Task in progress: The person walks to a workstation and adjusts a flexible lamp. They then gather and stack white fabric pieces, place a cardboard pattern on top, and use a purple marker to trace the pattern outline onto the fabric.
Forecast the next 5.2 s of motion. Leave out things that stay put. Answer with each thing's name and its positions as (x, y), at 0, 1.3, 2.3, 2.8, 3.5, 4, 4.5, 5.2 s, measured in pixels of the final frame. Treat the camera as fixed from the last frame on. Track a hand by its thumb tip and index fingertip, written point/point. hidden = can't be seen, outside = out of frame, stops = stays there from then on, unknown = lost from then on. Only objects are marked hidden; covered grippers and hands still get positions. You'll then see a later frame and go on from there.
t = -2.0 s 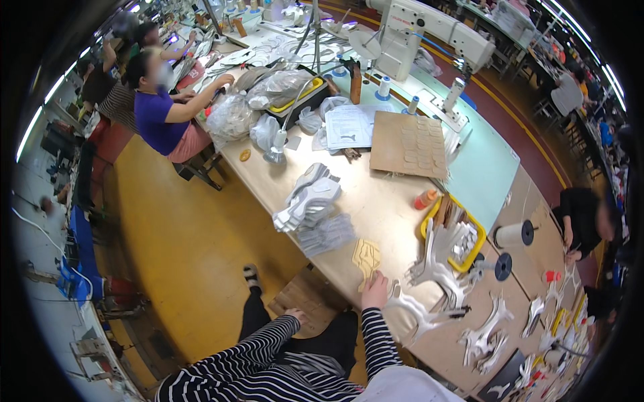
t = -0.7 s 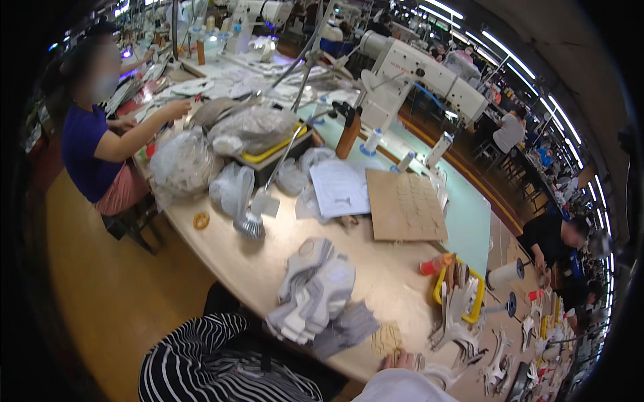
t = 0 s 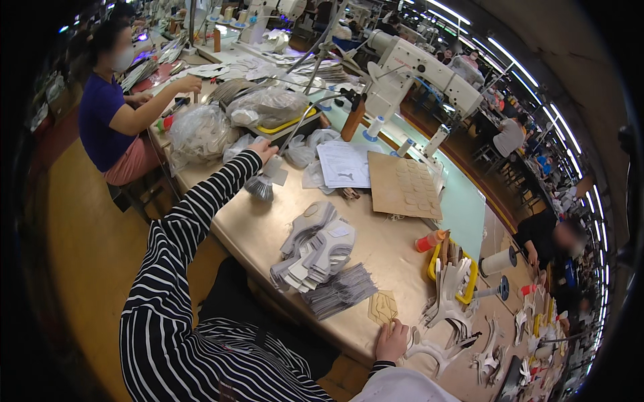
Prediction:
gooseneck lamp with silver bulb: (271, 168) (324, 121) (327, 146) (316, 172) (314, 177) stops
left hand: (277, 148)/(267, 141) (336, 103)/(330, 113) (336, 127)/(332, 126) (320, 153)/(320, 149) (252, 214)/(256, 212) (262, 216)/(262, 215) (260, 217)/(260, 216) (252, 220)/(252, 220)

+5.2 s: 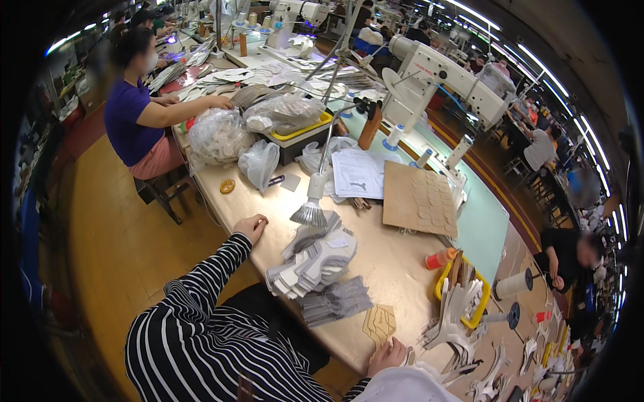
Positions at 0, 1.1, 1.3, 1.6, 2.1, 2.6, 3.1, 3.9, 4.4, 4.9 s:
gooseneck lamp with silver bulb: (317, 186) (322, 193) (329, 205) (328, 206) (320, 200) (305, 161) (326, 91) (317, 89) (313, 84) (313, 82)
left hand: (264, 223)/(265, 222) (338, 173)/(344, 177) (345, 177)/(351, 182) (345, 178)/(351, 183) (342, 174)/(345, 179) (333, 168)/(337, 171) (339, 101)/(351, 96) (345, 112)/(352, 86) (314, 103)/(340, 81) (320, 103)/(345, 85)
right hand: (387, 344)/(393, 340) (360, 104)/(374, 100) (358, 109)/(374, 107) (364, 114)/(381, 109) (366, 106)/(379, 107) (317, 62)/(328, 54) (320, 14)/(328, 11) (338, 11)/(339, 10) (347, 16)/(345, 18) (343, 16)/(346, 17)

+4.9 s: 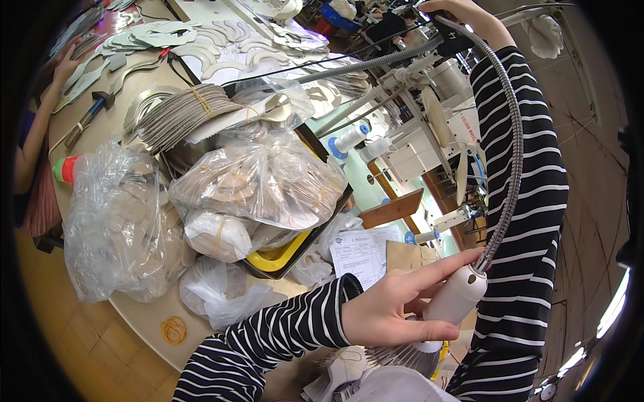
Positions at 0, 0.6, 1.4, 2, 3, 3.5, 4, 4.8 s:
gooseneck lamp with silver bulb: (461, 291) (449, 287) (403, 259) (534, 235) (548, 238) (491, 241) (472, 239) (469, 235)
left hand: (449, 338)/(466, 246) (440, 328)/(453, 243) (412, 275)/(411, 242) (542, 238)/(527, 225) (558, 241)/(551, 225) (502, 248)/(494, 229) (482, 245)/(475, 227) (474, 233)/(467, 222)
right hand: (429, 9)/(426, 10) (525, 227)/(522, 163) (380, 330)/(405, 285) (480, 321)/(509, 275) (415, 342)/(416, 323) (385, 359)/(384, 347) (369, 358)/(367, 347) (483, 314)/(493, 291)

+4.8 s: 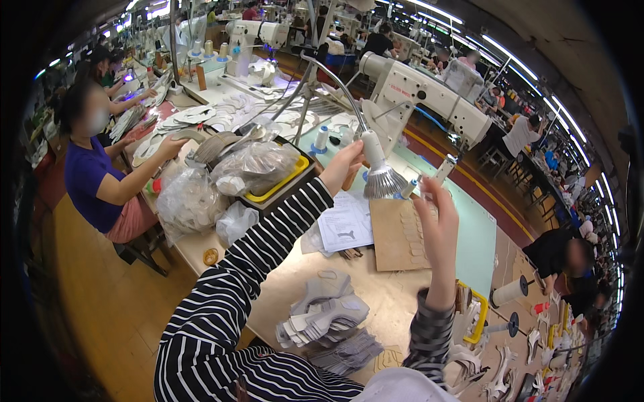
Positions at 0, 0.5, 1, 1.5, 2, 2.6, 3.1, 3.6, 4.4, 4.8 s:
gooseneck lamp with silver bulb: (372, 148) (372, 150) (356, 141) (359, 138) (343, 164) (346, 171) (346, 169) (311, 170) (317, 175) (317, 175)
left hand: (362, 141)/(373, 142) (316, 87)/(319, 65) (333, 53)/(323, 64) (326, 60)/(321, 59) (302, 207)/(306, 201) (291, 261)/(292, 260) (288, 259)/(289, 260) (288, 257)/(290, 258) (238, 141)/(238, 137) (209, 137)/(205, 132)
right hand: (413, 202)/(421, 182) (355, 108)/(350, 114) (347, 83)/(343, 102) (339, 75)/(333, 90) (343, 121)/(334, 127) (350, 143)/(349, 139) (345, 172)/(349, 161) (312, 179)/(317, 164) (382, 300)/(379, 302) (380, 304)/(378, 306)

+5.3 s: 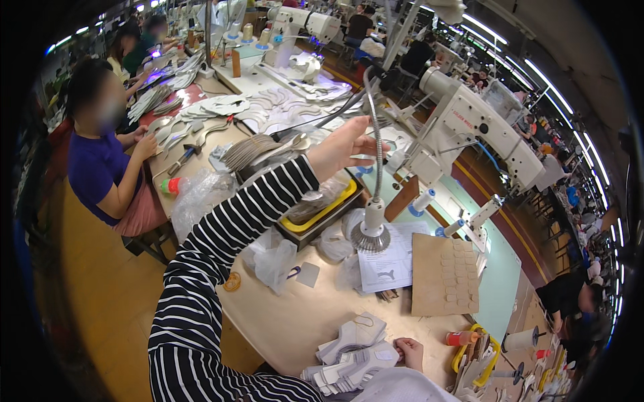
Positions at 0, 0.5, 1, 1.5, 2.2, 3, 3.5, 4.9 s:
gooseneck lamp with silver bulb: (374, 215) (356, 209) (389, 222) (398, 221) (407, 224) (415, 215) (401, 229) (409, 214)
left hand: (362, 119)/(373, 128) (365, 102)/(373, 102) (384, 233)/(384, 203) (386, 234)/(389, 205) (384, 234)/(390, 204) (377, 222)/(387, 195) (376, 235)/(379, 199) (334, 19)/(353, 46)
right hand: (399, 341)/(397, 342) (407, 343)/(405, 338) (415, 104)/(423, 90) (369, 57)/(396, 59) (372, 68)/(395, 63) (374, 68)/(392, 62) (373, 124)/(371, 125) (395, 133)/(389, 126)

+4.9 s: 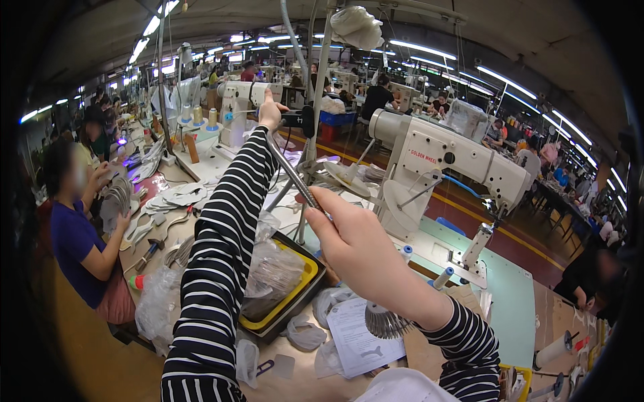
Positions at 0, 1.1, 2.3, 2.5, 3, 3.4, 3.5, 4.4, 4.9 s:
gooseneck lamp with silver bulb: (374, 291) (405, 246) (373, 267) (373, 273) (381, 270) (392, 264) (386, 265) (350, 277) (330, 278)
left hand: (264, 86)/(289, 111) (271, 70)/(280, 89) (260, 90)/(271, 97) (267, 143)/(278, 149) (258, 223)/(275, 235) (266, 222)/(276, 220) (271, 183)/(275, 174) (302, 114)/(300, 114) (311, 110)/(314, 117)
right hand: (312, 215)/(310, 204) (329, 146)/(314, 151) (339, 194)/(323, 194) (335, 210)/(323, 203) (351, 217)/(350, 194) (368, 203)/(359, 172) (353, 195)/(343, 164) (387, 292)/(390, 246) (465, 355)/(462, 343)

